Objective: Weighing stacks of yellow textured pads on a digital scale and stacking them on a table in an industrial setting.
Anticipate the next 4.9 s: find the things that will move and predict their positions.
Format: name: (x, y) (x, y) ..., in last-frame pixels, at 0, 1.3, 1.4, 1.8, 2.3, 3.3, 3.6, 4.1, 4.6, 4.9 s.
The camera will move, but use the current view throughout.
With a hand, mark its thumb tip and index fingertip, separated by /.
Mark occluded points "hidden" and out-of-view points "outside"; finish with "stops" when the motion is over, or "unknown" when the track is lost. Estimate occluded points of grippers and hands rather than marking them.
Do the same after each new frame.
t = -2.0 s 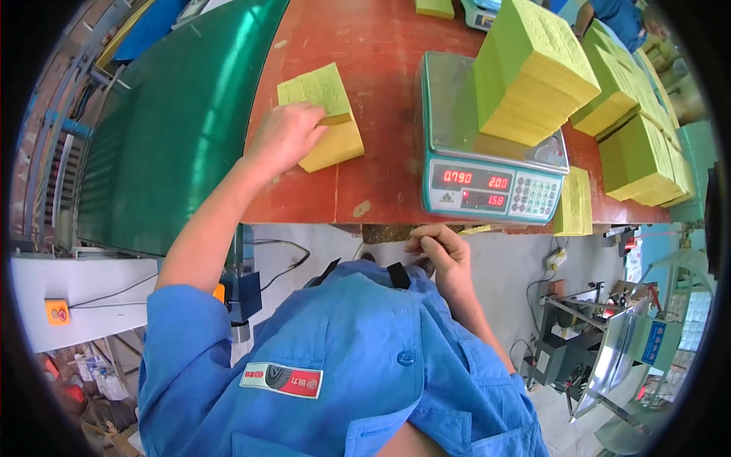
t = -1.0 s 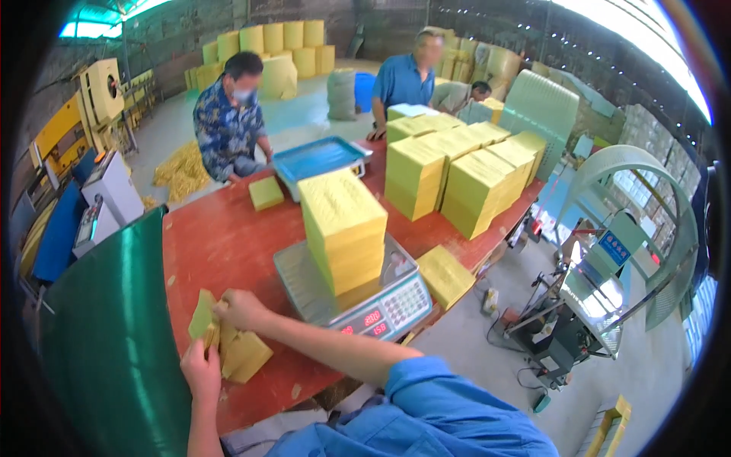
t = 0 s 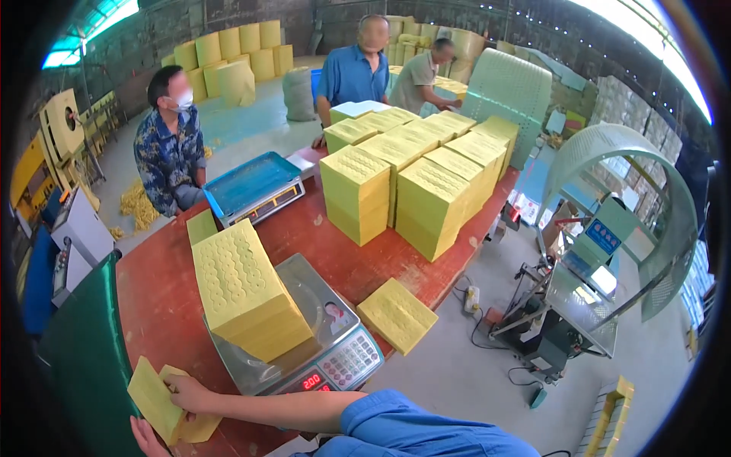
thin bundle of yellow pads: (155, 399) outside (168, 456) outside (170, 354) (222, 262) stops
left hand: (146, 423)/(134, 416) outside/(147, 452) outside/(151, 449) outside (131, 344)/(146, 335) (191, 256)/(202, 273) (180, 278)/(191, 291) (218, 451)/(213, 447) (251, 445)/(242, 435) (249, 447)/(240, 437)
right hand: (172, 397)/(159, 386) outside/(179, 444) outside/(188, 442) outside/(198, 447) (219, 346)/(215, 316) (259, 245)/(255, 235) (282, 250)/(278, 242) (446, 266)/(443, 262) (441, 269)/(437, 264) (421, 275)/(420, 272)

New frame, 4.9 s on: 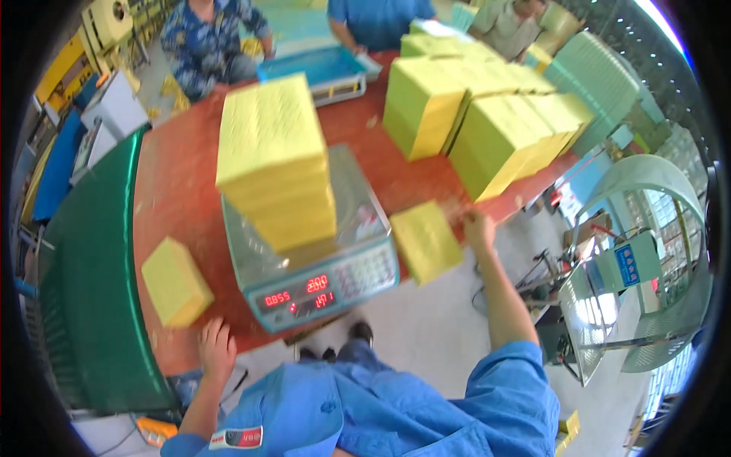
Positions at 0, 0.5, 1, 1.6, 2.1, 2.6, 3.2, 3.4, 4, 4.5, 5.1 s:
thin bundle of yellow pads: hidden hidden hidden hidden hidden hidden (159, 284) (184, 313) (182, 331) (224, 104) (274, 112)
left hand: (232, 339)/(227, 326) (184, 320)/(171, 295) (169, 305)/(165, 292) (171, 309)/(166, 294) (172, 305)/(163, 289) (170, 309)/(167, 295) (162, 320)/(159, 312) (194, 346)/(191, 345) (167, 346)/(173, 333) (195, 94)/(202, 110) (235, 114)/(241, 127)
right hand: (469, 219)/(469, 216) (459, 213)/(456, 207) (454, 211)/(452, 207) (454, 213)/(452, 208) (454, 211)/(452, 205) (477, 213)/(472, 207) (226, 341)/(224, 346) (224, 312)/(224, 313) (215, 340)/(207, 325) (290, 92)/(306, 59) (322, 110)/(332, 84)

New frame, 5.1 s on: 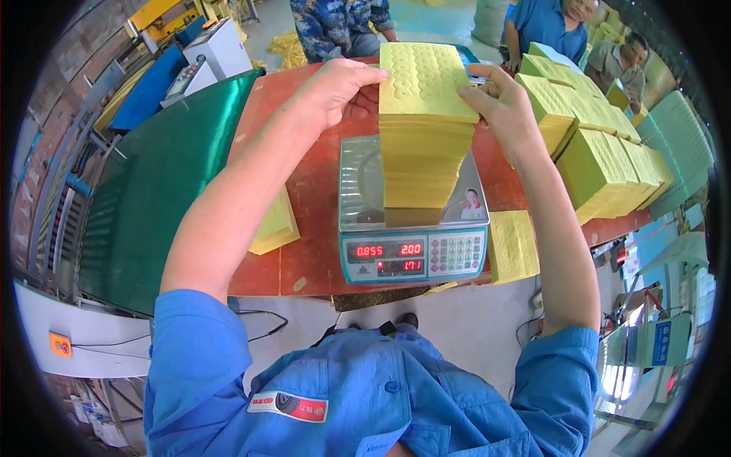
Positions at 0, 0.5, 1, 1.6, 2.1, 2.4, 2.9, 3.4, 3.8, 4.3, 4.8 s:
tall stack of yellow pads: (425, 154) (425, 154) (425, 154) (425, 154) (425, 154) (425, 154) (425, 154) (425, 154) (425, 154) (425, 154) (445, 132)
thin bundle of yellow pads: (426, 81) (425, 85) (424, 88) (424, 88) (424, 88) (424, 88) (424, 88) (424, 88) (424, 88) (424, 88) (455, 99)
thin stack of yellow pads: (513, 246) (513, 246) (513, 246) (513, 246) (513, 246) (513, 246) (513, 246) (500, 250) (501, 252) (502, 249) (500, 255)
left hand: (386, 74)/(386, 86) (385, 76)/(381, 89) (310, 237)/(308, 238) (294, 271)/(289, 275) (293, 271)/(288, 276) (287, 266)/(282, 270) (298, 164)/(303, 161) (367, 67)/(380, 86) (383, 85)/(392, 102) (390, 81)/(402, 106) (412, 88)/(421, 111)
right hand: (462, 92)/(469, 76) (461, 97)/(472, 79) (552, 188)/(551, 183) (559, 235)/(558, 230) (558, 236)/(556, 231) (554, 237)/(552, 232) (539, 243)/(537, 237) (507, 263)/(517, 245) (508, 264)/(520, 247) (512, 259)/(522, 243) (470, 176)/(466, 182)

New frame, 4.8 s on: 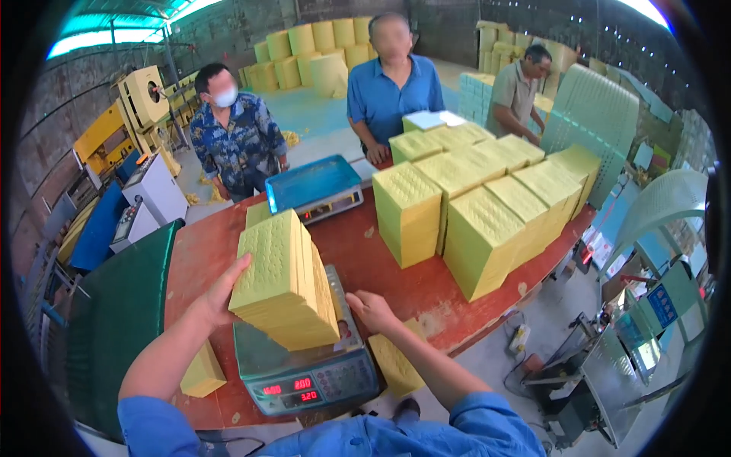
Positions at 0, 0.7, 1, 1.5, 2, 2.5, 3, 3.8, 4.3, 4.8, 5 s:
tall stack of yellow pads: (286, 281) (314, 266) (377, 247) (411, 262) (426, 260) (434, 255) stops
thin bundle of yellow pads: (266, 260) (295, 244) (362, 231) (410, 241) (428, 237) (438, 233) hidden hidden hidden hidden hidden
short stack of yellow pads: (202, 371) (202, 371) (202, 371) (202, 371) (202, 371) (202, 371) (202, 371) (199, 360) (205, 355) (219, 383) (215, 385)
thin stack of yellow pads: (396, 360) (396, 360) (396, 360) (396, 360) (396, 360) (396, 360) (396, 360) (399, 354) (407, 350) stops
left hand: (244, 254)/(269, 263) (273, 239)/(295, 249) (337, 227)/(358, 235) (395, 238)/(410, 250) (415, 241)/(423, 253) (426, 234)/(423, 245) (437, 273)/(410, 257) (199, 361)/(172, 344) (213, 367)/(185, 348) (224, 398)/(197, 373) (190, 385)/(178, 380)
right hand: (348, 294)/(352, 297) (369, 288)/(357, 288) (434, 274)/(420, 270) (455, 286)/(442, 286) (472, 307)/(468, 300) (458, 311)/(456, 302) (469, 315)/(464, 305) (441, 357)/(435, 359) (454, 353)/(451, 353) (444, 351)/(441, 354) (446, 352)/(442, 356)

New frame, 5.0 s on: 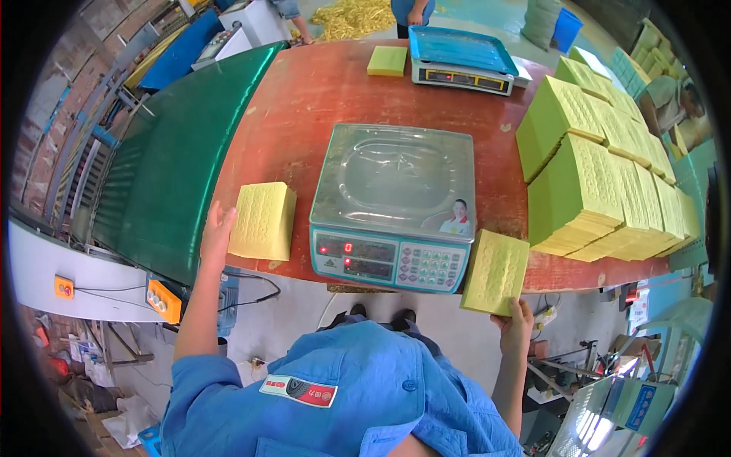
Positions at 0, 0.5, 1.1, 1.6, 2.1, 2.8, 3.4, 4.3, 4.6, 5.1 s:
short stack of yellow pads: (262, 221) (262, 240) (274, 232) (250, 224) (246, 228) (246, 228) (246, 228) (275, 197) (276, 211) (268, 215)
thin stack of yellow pads: (496, 272) (497, 258) (505, 257) stops
thin stack of yellow pads: (387, 62) (387, 62) (387, 62) (387, 62) (387, 62) (323, 78) (236, 151) (233, 183) (237, 236) (244, 241)
left hand: (234, 215)/(223, 205) (242, 254)/(244, 256) (245, 255)/(253, 254) (214, 224)/(228, 225) (345, 90)/(345, 72) (328, 97)/(330, 75) (231, 179)/(241, 152) (242, 212)/(240, 179) (255, 265)/(245, 231) (226, 265)/(219, 265)
right hand: (516, 298)/(509, 298) (521, 281)/(516, 281) (538, 277)/(544, 268) (454, 230)/(453, 211) (476, 268)/(482, 248) (468, 241)/(478, 228) (420, 224)/(427, 199) (242, 241)/(228, 233) (254, 257)/(238, 246) (312, 320)/(310, 312)

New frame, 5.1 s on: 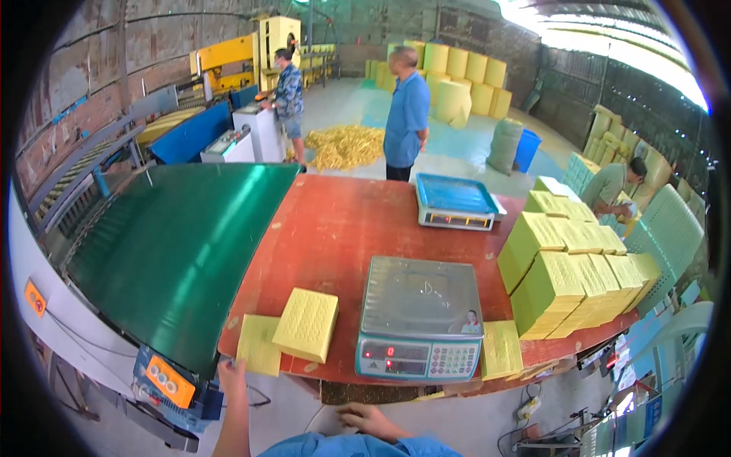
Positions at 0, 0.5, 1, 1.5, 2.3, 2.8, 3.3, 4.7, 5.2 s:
thin stack of yellow pads: (260, 344) (266, 349) (268, 361) (254, 379) (322, 407) (330, 405) (364, 392) (310, 313) (308, 316)
left hand: (240, 362)/(229, 361) (253, 368)/(256, 367) (259, 370)/(264, 364) (241, 390)/(247, 380) (305, 417)/(309, 405) (313, 413)/(316, 400) (342, 398)/(345, 386) (291, 312)/(293, 315) (286, 313)/(284, 312)
right hand: (342, 418)/(337, 412) (352, 422)/(352, 412) (541, 384)/(534, 371) (524, 395)/(512, 383) (345, 419)/(345, 406) (347, 417)/(354, 401) (376, 405)/(387, 388) (330, 320)/(339, 310) (328, 325)/(342, 315)

